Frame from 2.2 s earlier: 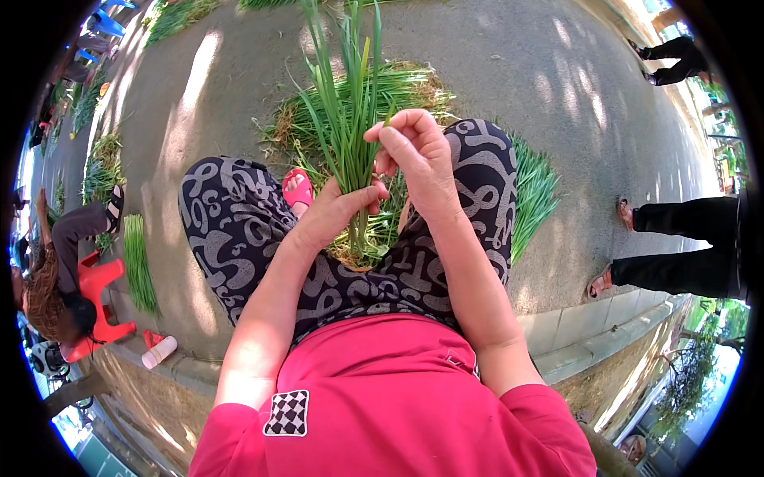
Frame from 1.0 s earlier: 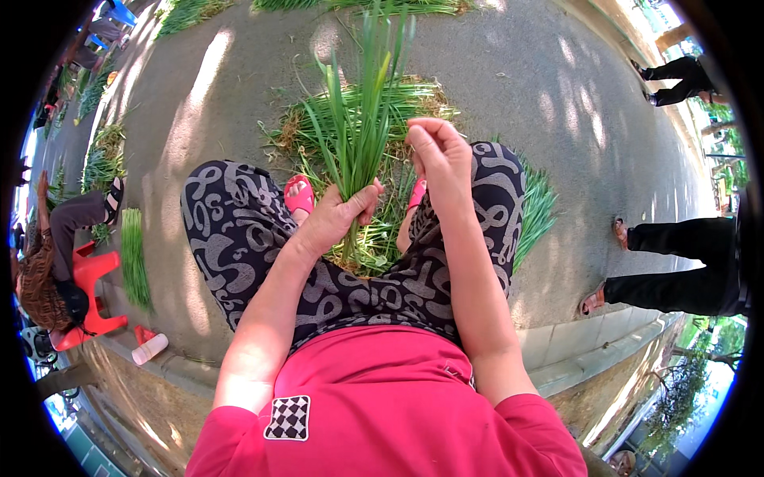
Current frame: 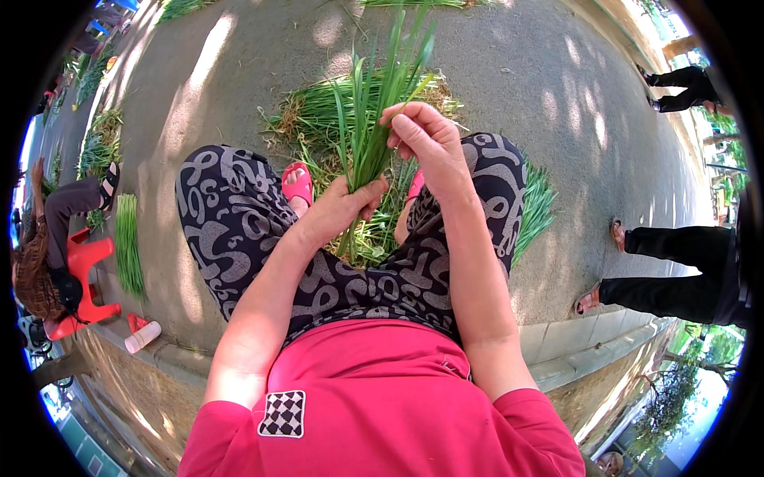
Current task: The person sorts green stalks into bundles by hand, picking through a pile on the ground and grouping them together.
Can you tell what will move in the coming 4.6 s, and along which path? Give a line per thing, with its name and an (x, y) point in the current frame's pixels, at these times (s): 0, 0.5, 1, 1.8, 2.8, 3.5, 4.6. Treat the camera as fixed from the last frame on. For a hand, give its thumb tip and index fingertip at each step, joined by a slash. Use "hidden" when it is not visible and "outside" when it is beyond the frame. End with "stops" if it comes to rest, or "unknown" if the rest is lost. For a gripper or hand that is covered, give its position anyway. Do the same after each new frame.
bunch of green stalks: (368, 143) (373, 142) (370, 134) (307, 122) (322, 129) (323, 117) (370, 129)
left hand: (381, 185)/(382, 191) (386, 186)/(389, 191) (382, 180)/(384, 185) (339, 144)/(345, 146) (343, 141)/(366, 142) (346, 152)/(360, 147) (375, 183)/(385, 181)
right hand: (397, 117)/(387, 116) (402, 121)/(399, 126) (440, 119)/(436, 112) (330, 219)/(341, 180) (348, 190)/(333, 207) (391, 152)/(389, 139) (419, 110)/(418, 112)

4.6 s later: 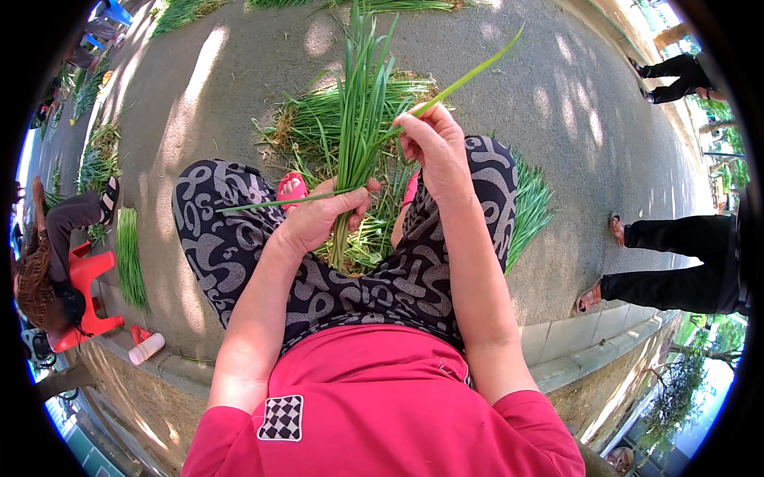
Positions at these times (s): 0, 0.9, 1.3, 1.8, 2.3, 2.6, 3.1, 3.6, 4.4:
bunch of green stalks: (359, 137) (359, 138) (334, 134) (350, 135) (358, 138) (358, 139) (358, 141) (355, 141) (369, 143)
left hand: (366, 190)/(376, 188) (363, 186)/(379, 192) (345, 179)/(359, 180) (354, 188)/(364, 191) (360, 193)/(370, 196) unknown
right hand: (405, 116)/(405, 118) (385, 124)/(375, 125) (387, 142)/(377, 155) (458, 83)/(455, 78) (453, 84)/(449, 80) (467, 83)/(462, 83) (427, 106)/(425, 95) (457, 98)/(460, 89) (408, 114)/(407, 96)

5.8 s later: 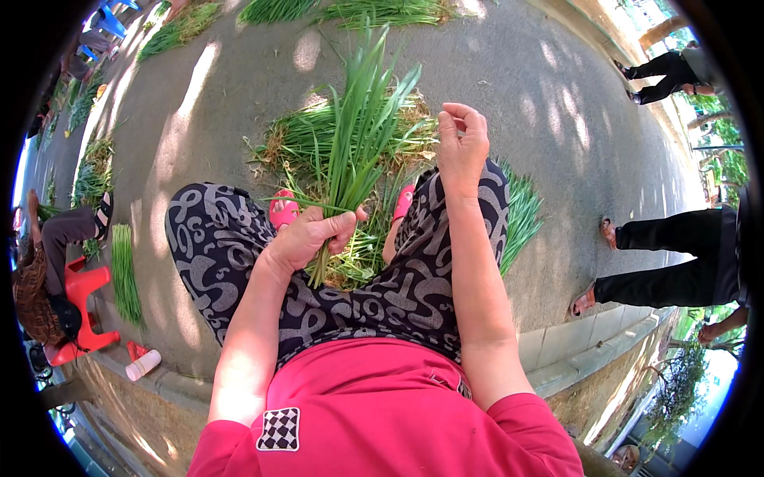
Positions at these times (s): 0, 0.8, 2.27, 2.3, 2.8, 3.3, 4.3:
bunch of green stalks: (355, 161) (369, 160) (371, 169) (371, 170) (364, 157) (360, 157) (289, 163)
left hand: (353, 216)/(362, 217) (359, 223)/(370, 224) (360, 227)/(370, 230) (360, 228)/(369, 230) (356, 221)/(354, 231) (354, 215)/(347, 230) (306, 169)/(319, 177)
right hand: (443, 116)/(448, 108) (408, 76)/(411, 70) (463, 50)/(458, 49) (466, 50)/(461, 49) (315, 210)/(320, 199) (326, 202)/(327, 188) (342, 202)/(343, 192)

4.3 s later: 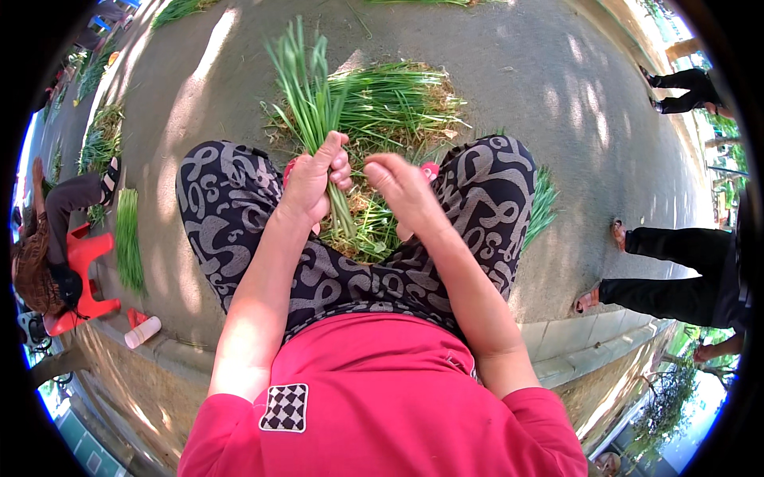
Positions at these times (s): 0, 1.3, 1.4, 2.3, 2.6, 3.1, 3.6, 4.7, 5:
bunch of green stalks: (314, 125) (291, 116) (288, 117) (275, 123) (277, 115) (301, 144) (579, 88) (520, 221) (526, 215)
left hand: (333, 133)/(345, 142) (325, 130)/(329, 124) (322, 129)/(326, 124) (302, 124)/(297, 111) (302, 126)/(299, 111) (256, 113)/(290, 110) (301, 128)/(314, 122) (313, 146)/(321, 142) (317, 146)/(325, 142)
right hand: (368, 170)/(367, 161) (352, 170)/(341, 174) (341, 181)/(349, 163) (367, 218)/(368, 214) (365, 213)/(371, 206) (361, 211)/(349, 215) (578, 102)/(563, 95) (491, 242)/(490, 248) (507, 224)/(506, 229)

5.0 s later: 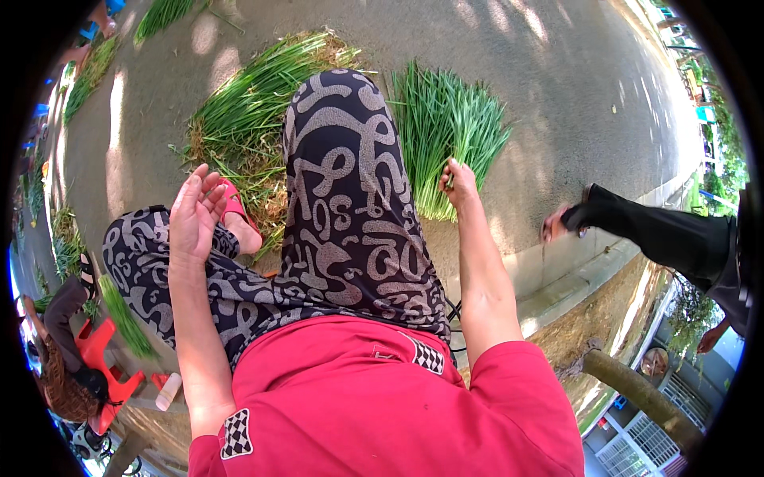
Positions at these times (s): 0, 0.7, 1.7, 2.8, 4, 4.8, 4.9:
bunch of green stalks: (469, 141) outside (219, 63) (449, 153) hidden hidden hidden
left hand: (195, 178)/(206, 167) (214, 112)/(210, 74) (237, 235)/(230, 205) (249, 245)/(246, 226) (272, 233)/(269, 212) (280, 230)/(276, 207) (281, 229)/(275, 208)
right hand: (451, 158)/(452, 164) (335, 54)/(322, 48) (257, 104)/(239, 119) (436, 181)/(438, 187) unknown

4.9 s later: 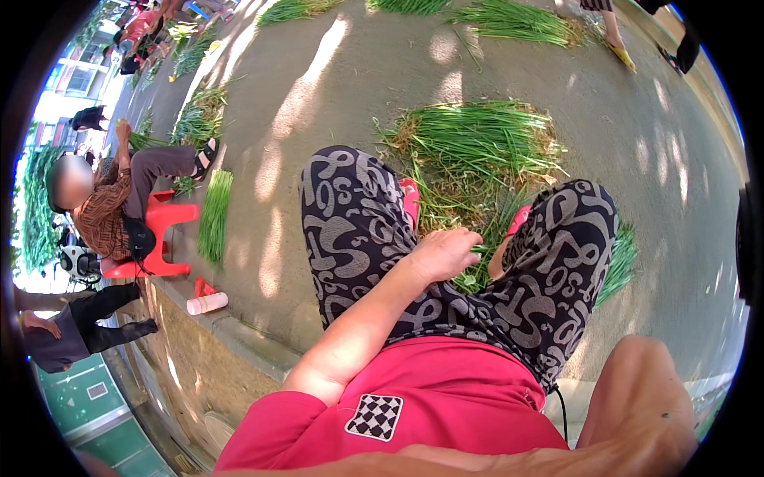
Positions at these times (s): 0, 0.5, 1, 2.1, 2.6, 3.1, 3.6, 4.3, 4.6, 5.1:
single green stalk: hidden hidden hidden hidden hidden hidden hidden (444, 196) (444, 196) (426, 211)
left hand: (476, 260)/(477, 241) (480, 260)/(481, 243) (477, 260)/(477, 243) (464, 264)/(462, 252) (465, 274)/(460, 264) (423, 174)/(427, 154) (368, 146)/(369, 140) (349, 150)/(352, 148) (346, 153)/(351, 151) unknown
right hand: (316, 446)/(254, 376) (329, 465)/(266, 409) (333, 447)/(278, 396) (448, 217)/(445, 205) (449, 222)/(448, 213) (456, 238)/(455, 237) (468, 225)/(465, 221) (465, 230)/(463, 223) (460, 226)/(458, 214) (446, 242)/(444, 233)

